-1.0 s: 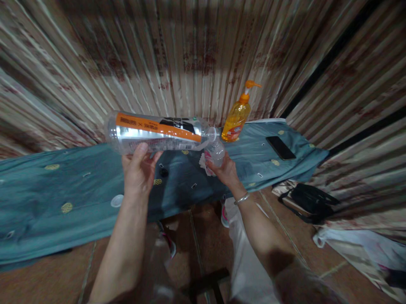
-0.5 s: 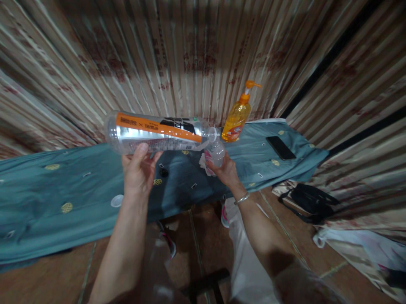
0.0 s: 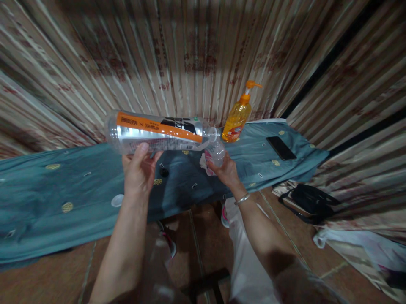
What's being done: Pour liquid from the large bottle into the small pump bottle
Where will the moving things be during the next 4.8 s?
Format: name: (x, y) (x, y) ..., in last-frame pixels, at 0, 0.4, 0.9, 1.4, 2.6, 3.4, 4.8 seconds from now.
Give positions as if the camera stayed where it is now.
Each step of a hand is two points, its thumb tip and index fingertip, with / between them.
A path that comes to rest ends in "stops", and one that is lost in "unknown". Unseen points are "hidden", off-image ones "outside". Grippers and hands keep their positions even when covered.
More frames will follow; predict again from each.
left hand: (151, 144)/(143, 141) (151, 144)/(142, 139) (151, 144)/(140, 135) (151, 143)/(141, 137) (145, 144)/(137, 143) stops

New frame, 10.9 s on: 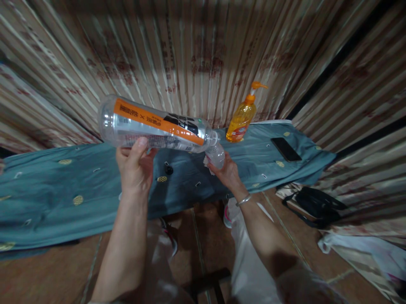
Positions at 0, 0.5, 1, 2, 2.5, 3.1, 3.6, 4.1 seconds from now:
left hand: (151, 139)/(137, 140) (151, 140)/(137, 137) (148, 139)/(137, 141) (149, 137)/(137, 137) (150, 137)/(136, 138) (150, 137)/(133, 131) (150, 136)/(134, 134) (153, 136)/(135, 131)

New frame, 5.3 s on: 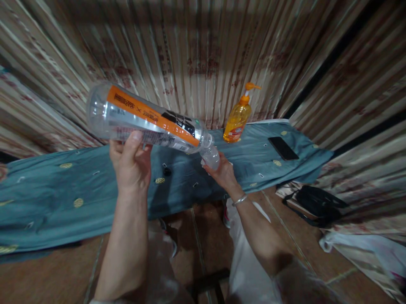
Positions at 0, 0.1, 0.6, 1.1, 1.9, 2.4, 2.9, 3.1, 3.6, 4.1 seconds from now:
large clear bottle with orange and silver label: (150, 122) (150, 121) (150, 118) (150, 116) (150, 114) (151, 111) (153, 106) (154, 105) (157, 98) (160, 94)
left hand: (145, 136)/(130, 131) (145, 134)/(132, 132) (147, 130)/(130, 127) (148, 126)/(126, 120) (147, 125)/(125, 117) (148, 122)/(130, 125) (155, 120)/(132, 119) (157, 120)/(132, 113) (162, 116)/(134, 104) (164, 112)/(134, 95)

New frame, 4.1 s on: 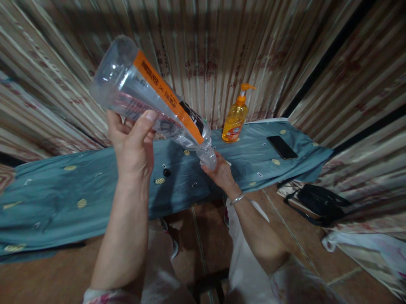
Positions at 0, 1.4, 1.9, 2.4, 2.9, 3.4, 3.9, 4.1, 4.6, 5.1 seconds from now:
large clear bottle with orange and silver label: (154, 99) (153, 145) (164, 163) (144, 166) (138, 168) (134, 170) (131, 167) stops
small clear bottle with pink label: (207, 155) (209, 157) (209, 154) (212, 157) (213, 156) (214, 155) (211, 158) (201, 162) (177, 167) (163, 173)
black pump cap: (166, 172) (166, 172) (166, 172) (166, 172) (166, 172) (166, 172) (166, 172) (166, 172) (166, 172) (171, 162)
left hand: (157, 116)/(130, 100) (138, 152)/(135, 155) (152, 170)/(157, 167) (136, 183)/(152, 172) (135, 184)/(152, 171) (135, 187)/(157, 174) (203, 180)/(186, 166) (209, 184)/(189, 161) (192, 179)/(176, 170) (178, 184)/(163, 176)
right hand: (202, 166)/(210, 152) (202, 166)/(211, 152) (202, 165)/(212, 154) (202, 165)/(215, 155) (205, 166)/(216, 154) (205, 165)/(215, 155) (202, 163)/(211, 158) (192, 169)/(200, 162) (186, 164)/(186, 160) (163, 175)/(164, 173)

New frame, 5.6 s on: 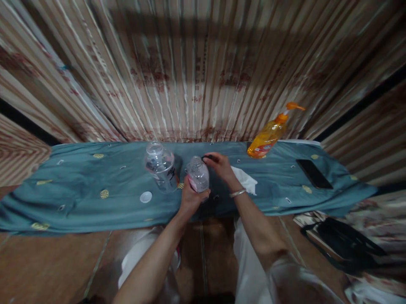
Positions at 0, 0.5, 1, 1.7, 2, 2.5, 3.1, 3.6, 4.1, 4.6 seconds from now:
small clear bottle with pink label: (198, 175) (217, 172) stops
black pump cap: (206, 158) (232, 152) (230, 158) (226, 157) (227, 155) (223, 152) (227, 154) (232, 153) (228, 155) (225, 156)
left hand: (210, 189)/(195, 176) (223, 188)/(211, 172) (222, 190)/(213, 174) (221, 188)/(211, 172) stops
right hand: (201, 159)/(202, 159) (228, 160)/(221, 149) (224, 165)/(222, 158) (219, 164)/(220, 153) (220, 162)/(220, 155) (216, 158)/(219, 150) (219, 162)/(217, 149) (227, 160)/(221, 151) (223, 164)/(217, 154) (219, 163)/(218, 155)

